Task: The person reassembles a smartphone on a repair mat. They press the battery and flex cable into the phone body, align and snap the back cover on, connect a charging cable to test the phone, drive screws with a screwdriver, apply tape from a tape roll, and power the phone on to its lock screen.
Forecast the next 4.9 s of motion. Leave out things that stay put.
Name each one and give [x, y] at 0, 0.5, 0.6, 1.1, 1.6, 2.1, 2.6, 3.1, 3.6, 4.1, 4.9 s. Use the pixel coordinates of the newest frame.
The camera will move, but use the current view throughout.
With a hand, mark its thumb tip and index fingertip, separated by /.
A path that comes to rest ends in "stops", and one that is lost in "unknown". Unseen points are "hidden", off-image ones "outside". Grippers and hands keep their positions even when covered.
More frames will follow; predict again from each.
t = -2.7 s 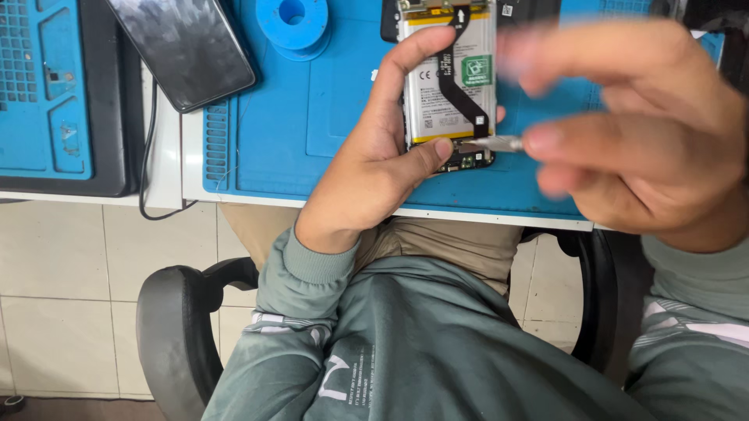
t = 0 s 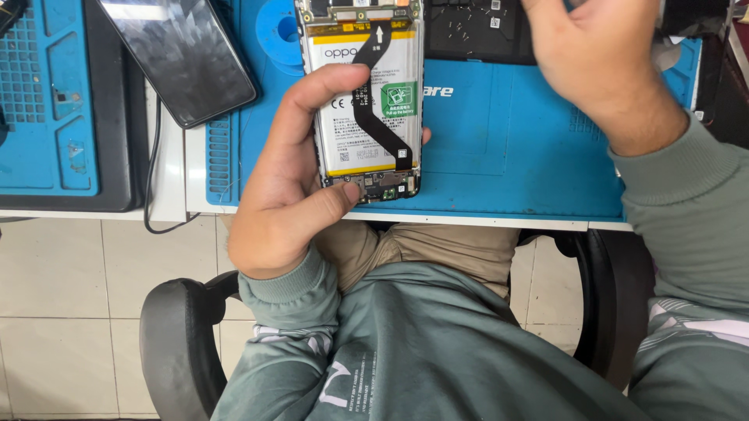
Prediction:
opened Oppo smartphone body: [363, 80] [352, 66] [350, 62] [422, 67] [440, 74] [443, 95] [447, 91] [465, 96] [460, 90] [456, 78] [459, 81]
red-capped silver screwdriver: hidden outside outside [559, 17] [479, 153] outside outside [611, 105] [612, 111] [605, 117] [554, 139]
left hand: [350, 200]/[356, 66] [339, 200]/[283, 12] [340, 200]/[282, 16] [406, 164]/[349, 17] [433, 133]/[434, 133] [415, 116]/[421, 138] [440, 127]/[449, 134] [461, 146]/[463, 145] [471, 155]/[465, 148] [461, 142]/[468, 132] [398, 99]/[476, 86]

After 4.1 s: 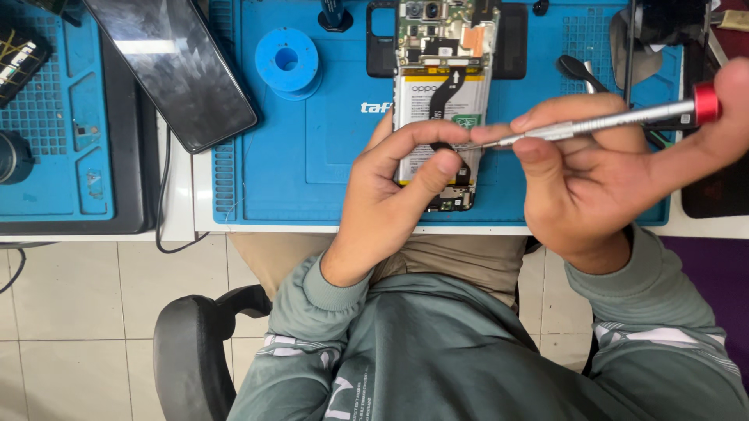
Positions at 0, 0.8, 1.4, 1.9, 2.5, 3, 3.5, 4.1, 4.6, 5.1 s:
opened Oppo smartphone body: [442, 96] [446, 98] [443, 98] [447, 103] [449, 105] [457, 108] [498, 135] [502, 138] [499, 144] [499, 147]
red-capped silver screwdriver: [585, 126] [517, 149] [506, 150] [513, 186] [497, 184] [521, 201] [595, 117] [581, 147] [593, 130] [595, 130]
left hand: [450, 155]/[457, 145] [388, 118]/[464, 102] [385, 118]/[460, 101] [399, 117]/[469, 101] [401, 120]/[469, 103] [415, 132]/[473, 112] [464, 197]/[440, 87] [463, 199]/[456, 109] [461, 204]/[456, 112] [462, 209]/[455, 118]
right hand: [534, 139]/[709, 114] [492, 163]/[622, 104] [491, 160]/[598, 106] [524, 221]/[545, 176] [507, 173]/[522, 152] [506, 191]/[547, 148] [561, 120]/[536, 102] [539, 123]/[529, 107] [545, 137]/[528, 110] [544, 137]/[524, 114]

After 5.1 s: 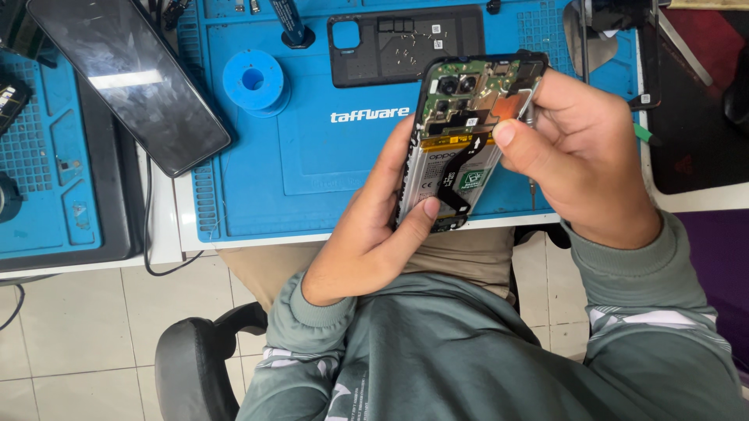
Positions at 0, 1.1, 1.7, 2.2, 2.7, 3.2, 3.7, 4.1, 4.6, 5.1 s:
opened Oppo smartphone body: [463, 144] [336, 110] [414, 140] [411, 128] [409, 130] [466, 174] [451, 154] [394, 118] [414, 163] [415, 176]
red-capped silver screwdriver: [529, 119] [505, 115] stops
black phone back frame with camera cover: [618, 29] [616, 25] [441, 98] [421, 121] [422, 119] [469, 171] [452, 160] [388, 125] [415, 169] [416, 181]
left hand: [435, 207]/[419, 120] [279, 123]/[334, 57] [396, 166]/[366, 69] [417, 185]/[378, 81] [407, 181]/[401, 100] [397, 181]/[424, 159] [387, 170]/[409, 159] [302, 134]/[319, 93] [364, 172]/[342, 160] [386, 186]/[349, 176]
right hand: [503, 130]/[484, 109] [586, 82]/[651, 9] [477, 211]/[493, 135] [444, 211]/[436, 175] [427, 209]/[423, 180] [541, 260]/[544, 103] [512, 180]/[500, 148] [490, 169]/[489, 137] [503, 165]/[488, 139] [456, 181]/[467, 170]

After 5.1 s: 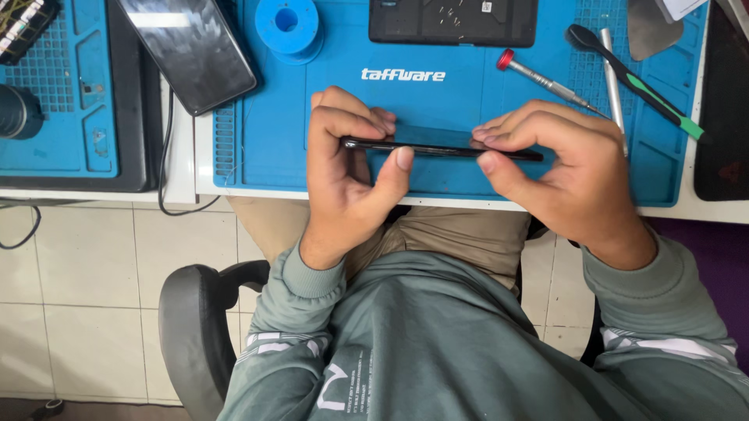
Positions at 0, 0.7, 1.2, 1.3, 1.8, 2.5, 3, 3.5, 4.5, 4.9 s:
opened Oppo smartphone body: [442, 146] [454, 138] [487, 153] [487, 130] [441, 132] [444, 132] [442, 121] [443, 117] [513, 79] [512, 82]
black phone back frame with camera cover: [442, 151] [454, 140] [481, 150] [481, 128] [441, 132] [444, 132] [442, 121] [443, 117] [503, 105] [505, 107]
left hand: [410, 152]/[374, 137] [438, 140]/[398, 128] [377, 62]/[388, 26] [367, 87]/[389, 31] [377, 133]/[379, 131] [385, 134]/[422, 124] [407, 120]/[427, 116] [418, 114]/[425, 107] [441, 130]/[446, 82] [449, 131]/[450, 84]
right hand: [484, 157]/[497, 146] [461, 135]/[470, 124] [519, 189]/[509, 191] [548, 177]/[554, 164] [515, 136]/[515, 121] [486, 138]/[463, 122] [478, 131]/[458, 109] [485, 134]/[474, 109] [524, 179]/[609, 59] [533, 163]/[596, 56]

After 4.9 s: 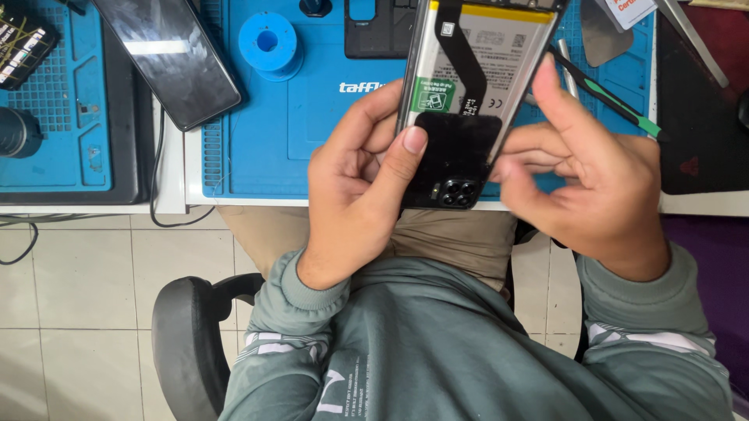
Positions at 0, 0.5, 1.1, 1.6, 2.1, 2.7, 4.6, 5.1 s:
opened Oppo smartphone body: [470, 88] [465, 87] [456, 83] [457, 86] [475, 82] [476, 83] [475, 46] [512, 75]
black phone back frame with camera cover: [466, 111] [460, 108] [452, 103] [454, 108] [471, 100] [472, 100] [470, 72] [516, 86]
left hand: [415, 135]/[416, 93] [414, 130]/[414, 86] [410, 119]/[412, 82] [437, 124]/[408, 89] [451, 137]/[416, 106] [453, 137]/[416, 105] [437, 105]/[420, 68] [511, 49]/outside
right hand: [499, 163]/[540, 62] [498, 159]/[532, 66] [499, 144]/[521, 60] [493, 136]/[514, 51] [503, 116]/[486, 95] [505, 122]/[489, 93] [536, 91]/[533, 94] unknown

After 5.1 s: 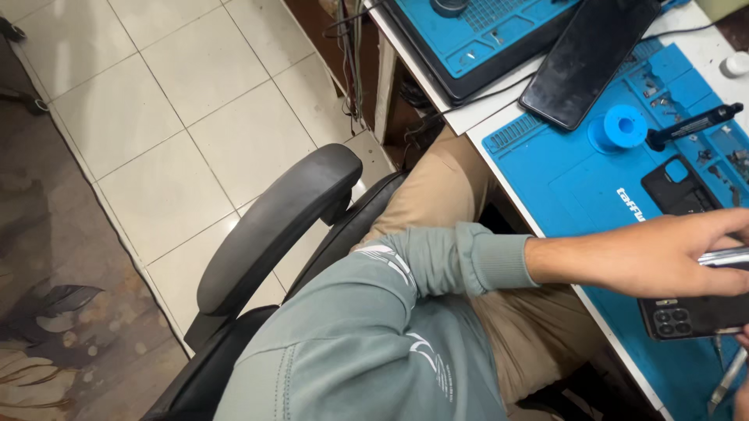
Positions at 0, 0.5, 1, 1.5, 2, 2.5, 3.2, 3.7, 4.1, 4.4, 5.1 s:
opened Oppo smartphone body: [708, 298] [726, 291] [747, 249] [737, 285] outside outside [713, 303] [698, 296] [692, 293] [694, 295] [683, 287]
black phone back frame with camera cover: [702, 306] [712, 299] [729, 252] [724, 285] [741, 339] outside [708, 299] [698, 296] [692, 293] [694, 295] [683, 287]
small clear plastic strip: hidden [736, 355] [717, 362] [698, 349] hidden hidden hidden outside [747, 285] [745, 288] outside
left hand: [737, 286]/outside outside [726, 230]/[747, 231] [703, 254]/[723, 261] [693, 297]/[707, 324] [713, 295]/outside [688, 277]/[712, 242] [686, 295]/[693, 277] [679, 292]/[695, 272] stops

